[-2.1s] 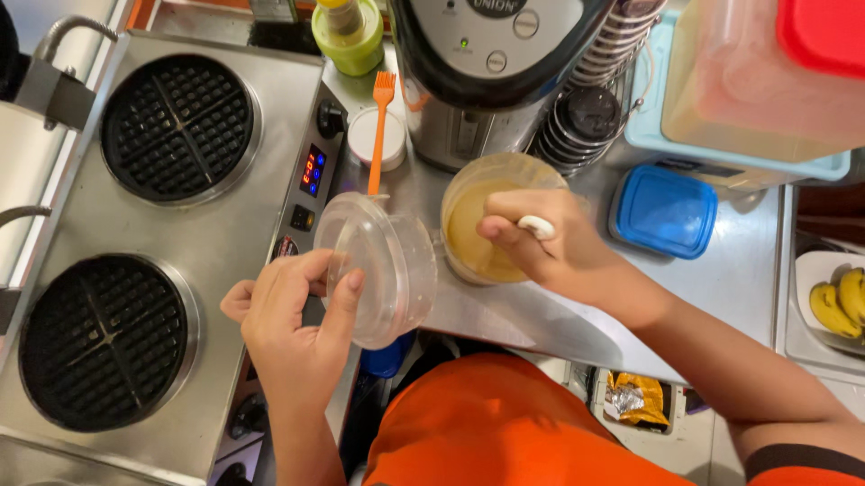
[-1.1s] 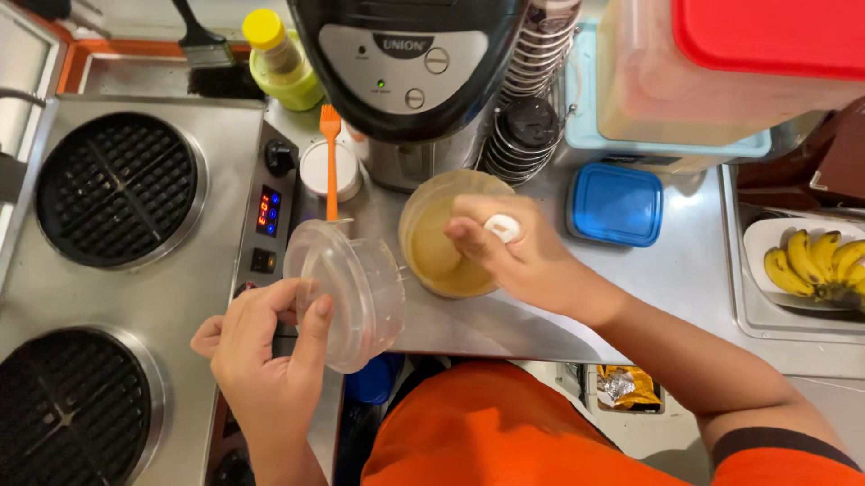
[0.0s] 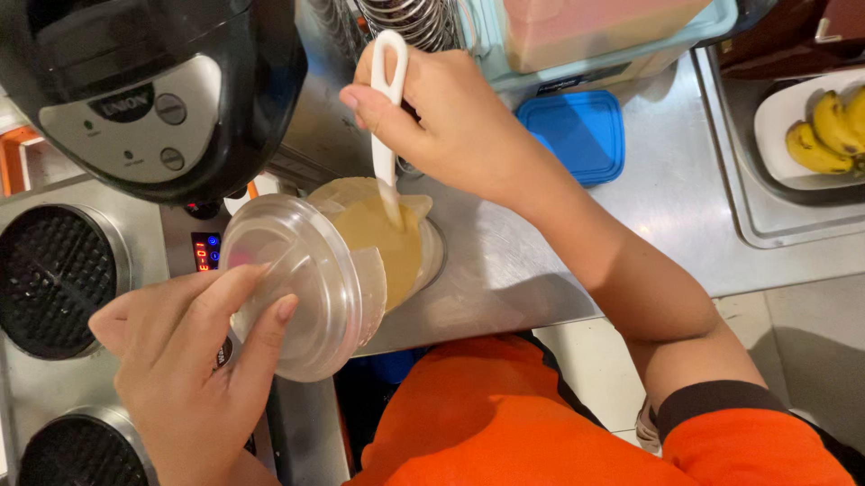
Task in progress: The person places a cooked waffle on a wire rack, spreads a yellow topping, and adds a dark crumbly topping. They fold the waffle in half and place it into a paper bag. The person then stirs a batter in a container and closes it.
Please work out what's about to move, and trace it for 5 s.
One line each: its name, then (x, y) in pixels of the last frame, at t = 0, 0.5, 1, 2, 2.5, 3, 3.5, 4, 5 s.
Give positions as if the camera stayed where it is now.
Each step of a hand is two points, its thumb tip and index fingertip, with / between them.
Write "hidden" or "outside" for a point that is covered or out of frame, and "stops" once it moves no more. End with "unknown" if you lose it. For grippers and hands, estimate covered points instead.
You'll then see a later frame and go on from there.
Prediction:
clear plastic pitcher lid: (303, 286) (341, 257) (326, 283) (284, 310) (286, 305) (290, 299) (298, 304) (298, 304) hidden
white plastic ladle: (387, 128) (379, 129) (374, 150) (374, 150) (374, 150) (374, 150) (374, 150) (374, 150) hidden
left hand: (294, 297)/(252, 273) (334, 274)/(309, 255) (335, 294)/(304, 260) (313, 368)/(237, 314) (324, 360)/(249, 309) (324, 357)/(244, 307) (345, 375)/(214, 318) (319, 354)/(223, 286) outside
right hand: (350, 99)/(365, 105) (444, 71)/(401, 84) (493, 186)/(482, 182) (354, 385)/(309, 313) (345, 358)/(298, 318) (348, 350)/(309, 307) (360, 364)/(367, 291) (369, 333)/(427, 243) outside

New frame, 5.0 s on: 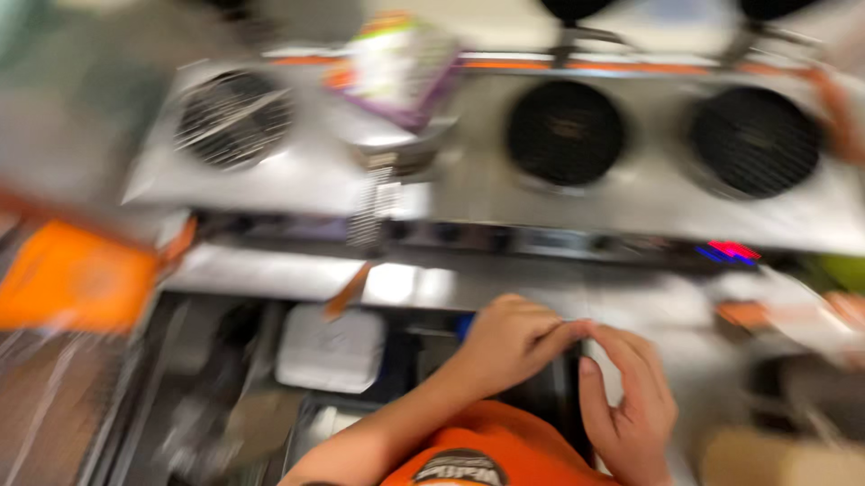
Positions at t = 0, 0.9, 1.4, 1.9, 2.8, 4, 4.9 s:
left hand: (575, 336)/(555, 342) (340, 283)/(412, 245) (292, 387)/(301, 253) (448, 272)/(412, 221) (351, 230)/(386, 210) (395, 309)/(420, 241) (347, 367)/(339, 244)
right hand: (587, 359)/(589, 326) (423, 334)/(401, 281) (425, 242)/(412, 202) (435, 235)/(411, 205) (460, 216)/(424, 200) (480, 207)/(450, 211) (424, 238)/(335, 242)

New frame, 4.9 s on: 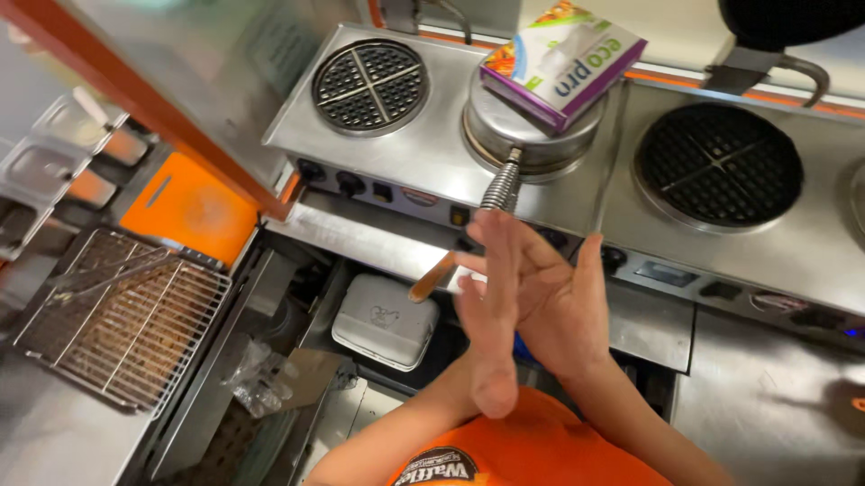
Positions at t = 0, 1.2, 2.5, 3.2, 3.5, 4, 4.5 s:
slotted metal spatula with wooden handle: (438, 273) (438, 273) (442, 272) (304, 135) (317, 134) (330, 138) (325, 137)
left hand: (547, 352)/(533, 229) (505, 247)/(518, 256) (403, 303)/(412, 287) (275, 157)/(290, 140) (287, 152)/(308, 135) (280, 154)/(304, 144) (273, 153)/(296, 136)
right hand: (602, 243)/(500, 225) (547, 325)/(495, 263) (655, 303)/(618, 302) (647, 293)/(609, 296) (658, 299)/(625, 302) stops

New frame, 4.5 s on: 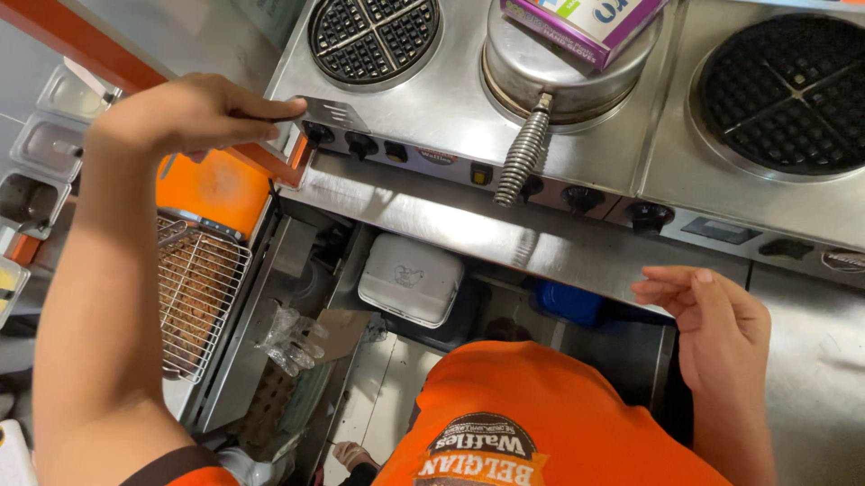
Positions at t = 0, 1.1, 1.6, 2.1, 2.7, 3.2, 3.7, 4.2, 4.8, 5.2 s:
slotted metal spatula with wooden handle: (314, 109) (303, 116) (305, 123) (314, 119) (380, 110) (426, 108) (432, 133) (482, 141) (439, 48) (412, 113)
left hand: (261, 133)/(286, 109) (257, 136)/(278, 115) (275, 143)/(296, 118) (271, 134)/(288, 114) (337, 126)/(353, 98) (396, 122)/(416, 89) (391, 159)/(414, 128) (421, 169)/(455, 138) (408, 81)/(422, 45) (378, 125)/(390, 91)
right hand: (704, 276)/(663, 278) (684, 274)/(645, 277) (653, 277)/(613, 280) (656, 277)/(619, 280) (636, 273)/(597, 282) (635, 280)/(595, 288) (654, 284)/(611, 289) (642, 286)/(601, 291) (625, 287)/(587, 296) (645, 286)/(604, 292)

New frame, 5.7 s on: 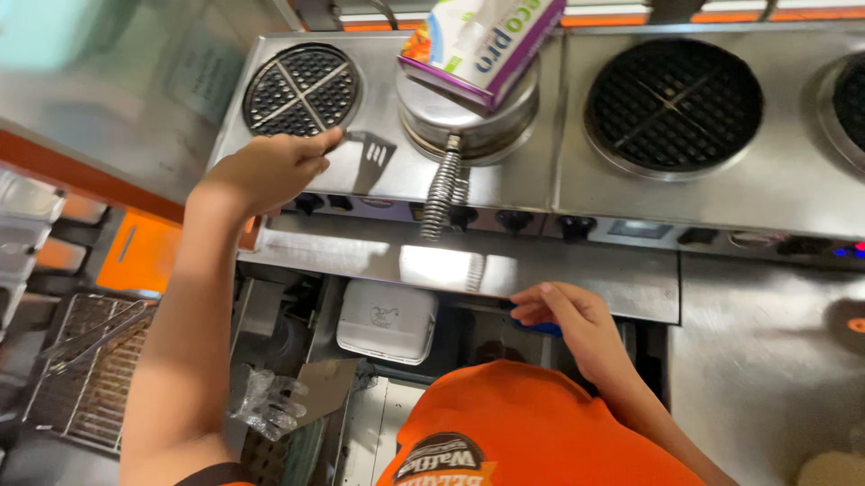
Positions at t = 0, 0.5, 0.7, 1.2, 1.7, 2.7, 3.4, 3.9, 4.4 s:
slotted metal spatula with wooden handle: (354, 149) (501, 138) (548, 166) (836, 189) outside (414, 299) (389, 247) (395, 252) (395, 252)
left hand: (319, 166)/(333, 135) (406, 182)/(449, 136) (494, 180)/(526, 157) (769, 191)/(783, 184) outside (393, 325)/(410, 316) (388, 260)/(382, 247) (294, 202)/(302, 200) (320, 186)/(334, 183)
right hand: (547, 287)/(519, 300) (535, 291)/(509, 305) (553, 297)/(524, 308) (615, 331)/(581, 330) (648, 354)/(613, 346) (552, 313)/(527, 325) (540, 316)/(517, 329) (560, 310)/(537, 318) (559, 310)/(535, 320)

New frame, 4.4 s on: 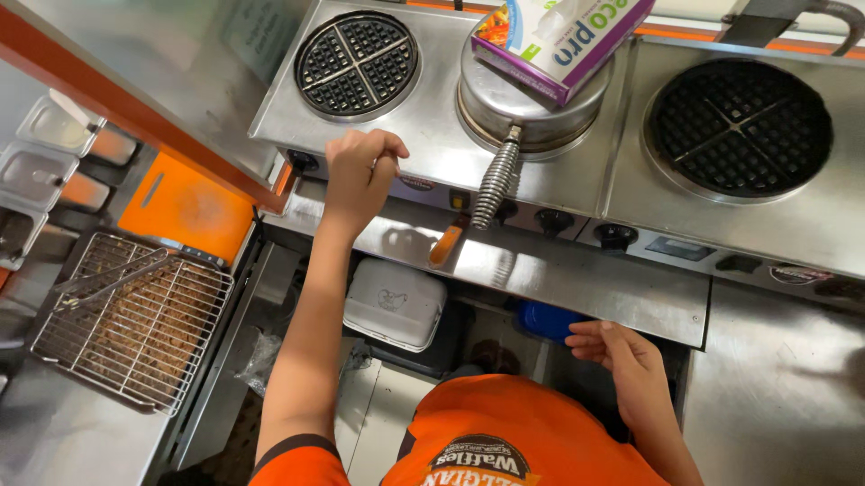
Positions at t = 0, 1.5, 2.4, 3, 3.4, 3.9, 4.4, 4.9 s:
left hand: (390, 159)/(405, 158) (443, 216)/(438, 216) (462, 274)/(465, 295) (517, 280)/(515, 300) (514, 284)/(511, 307) (516, 284)/(512, 306) (520, 286)/(518, 305) (523, 289)/(519, 310)
right hand: (609, 325)/(579, 330) (586, 324)/(571, 307) (665, 246)/(681, 216) (660, 257)/(659, 207) (640, 236)/(639, 195) (604, 230)/(604, 213) (702, 242)/(710, 237) outside

